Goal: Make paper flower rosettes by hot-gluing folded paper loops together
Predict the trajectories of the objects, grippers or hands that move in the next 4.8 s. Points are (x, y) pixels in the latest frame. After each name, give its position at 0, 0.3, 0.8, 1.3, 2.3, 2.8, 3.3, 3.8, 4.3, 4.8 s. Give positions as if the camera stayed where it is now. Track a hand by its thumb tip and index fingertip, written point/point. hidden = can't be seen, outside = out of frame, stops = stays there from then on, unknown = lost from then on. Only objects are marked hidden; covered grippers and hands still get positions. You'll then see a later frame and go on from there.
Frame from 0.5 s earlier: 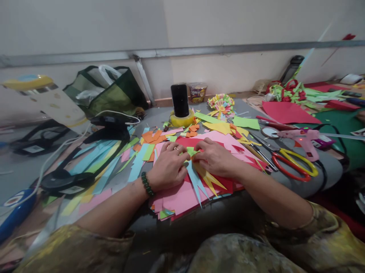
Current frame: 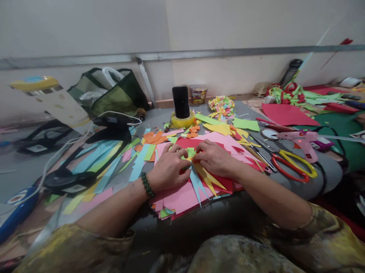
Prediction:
pink hot glue gun: (302, 140) (302, 140) (302, 140) (302, 140) (302, 140) (304, 139) (258, 143) (210, 146) stops
left hand: (190, 167)/(187, 171) (189, 167)/(187, 171) (189, 168)/(187, 172) (189, 168)/(189, 171) (196, 176)/(195, 179) (193, 174)/(187, 180) (194, 178)/(190, 182) stops
right hand: (196, 158)/(193, 162) (195, 161)/(193, 165) (198, 156)/(193, 162) (200, 155)/(193, 162) (261, 163)/(255, 166) (290, 142)/(305, 155) unknown

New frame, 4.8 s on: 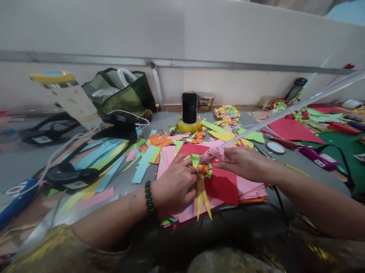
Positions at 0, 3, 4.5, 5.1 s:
pink hot glue gun: (216, 154) (313, 154) stops
right hand: (213, 163)/(226, 166) (294, 161)/(315, 171) (245, 139)/(238, 138) (249, 146)/(242, 145)

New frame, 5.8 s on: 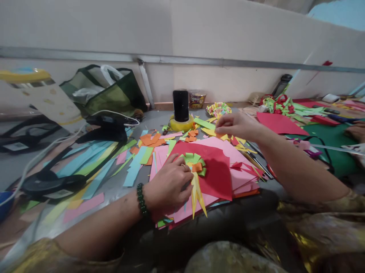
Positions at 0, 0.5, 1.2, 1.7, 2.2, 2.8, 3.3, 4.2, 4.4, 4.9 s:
orange folded paper loop: (217, 130) (192, 160) (193, 161) (193, 162) (193, 160) (192, 162) (192, 162) (192, 163) (192, 163) (194, 160)
right hand: (214, 133)/(216, 133) (193, 156)/(191, 156) (193, 155)/(191, 157) (192, 157)/(191, 160) (196, 154)/(190, 155) (192, 156)/(191, 158) (190, 156)/(191, 157) (194, 157)/(191, 159) (193, 157)/(191, 159) (198, 149)/(189, 156)

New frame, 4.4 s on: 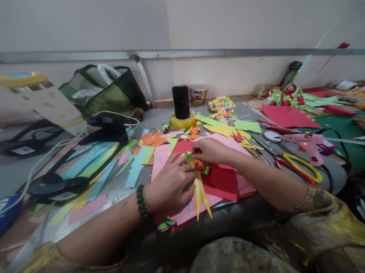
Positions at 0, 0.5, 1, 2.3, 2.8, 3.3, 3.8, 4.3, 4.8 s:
right hand: (196, 156)/(193, 158) (200, 147)/(191, 155) (197, 158)/(200, 165) (197, 160)/(199, 160) (199, 158)/(197, 159) (198, 159)/(195, 161) (198, 159)/(195, 161) (194, 159)/(196, 159) (195, 155)/(192, 151)

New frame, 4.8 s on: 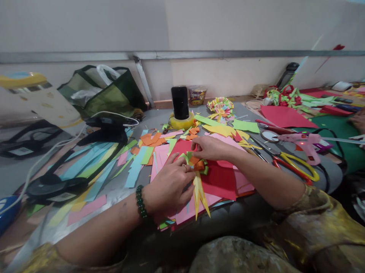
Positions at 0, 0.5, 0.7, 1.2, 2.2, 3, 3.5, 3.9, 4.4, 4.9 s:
right hand: (194, 155)/(192, 151) (193, 156)/(188, 151) (194, 157)/(189, 153) (190, 148)/(193, 150) (197, 160)/(197, 166) (208, 149)/(198, 158) (207, 151)/(197, 160) (206, 153)/(196, 162) (201, 154)/(192, 163) (199, 161)/(196, 169)

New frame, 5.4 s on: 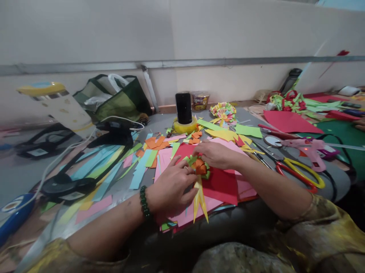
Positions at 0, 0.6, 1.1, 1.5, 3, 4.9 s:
pink hot glue gun: (308, 148) (308, 148) (308, 148) (308, 148) (227, 157) (219, 157)
orange folded paper loop: (198, 162) (203, 167) (201, 162) (204, 166) stops
red paper sheet: (215, 178) (214, 184) (211, 179) (213, 171) (211, 174) (211, 174)
left hand: (196, 187)/(193, 189) (196, 185)/(188, 189) (185, 172)/(181, 184) (189, 177)/(187, 186) (196, 186)/(194, 184) (195, 186)/(194, 185)
right hand: (203, 155)/(194, 159) (209, 150)/(207, 154) (244, 193)/(233, 185) (226, 175)/(224, 171) (216, 167)/(227, 175) (210, 167)/(225, 169)

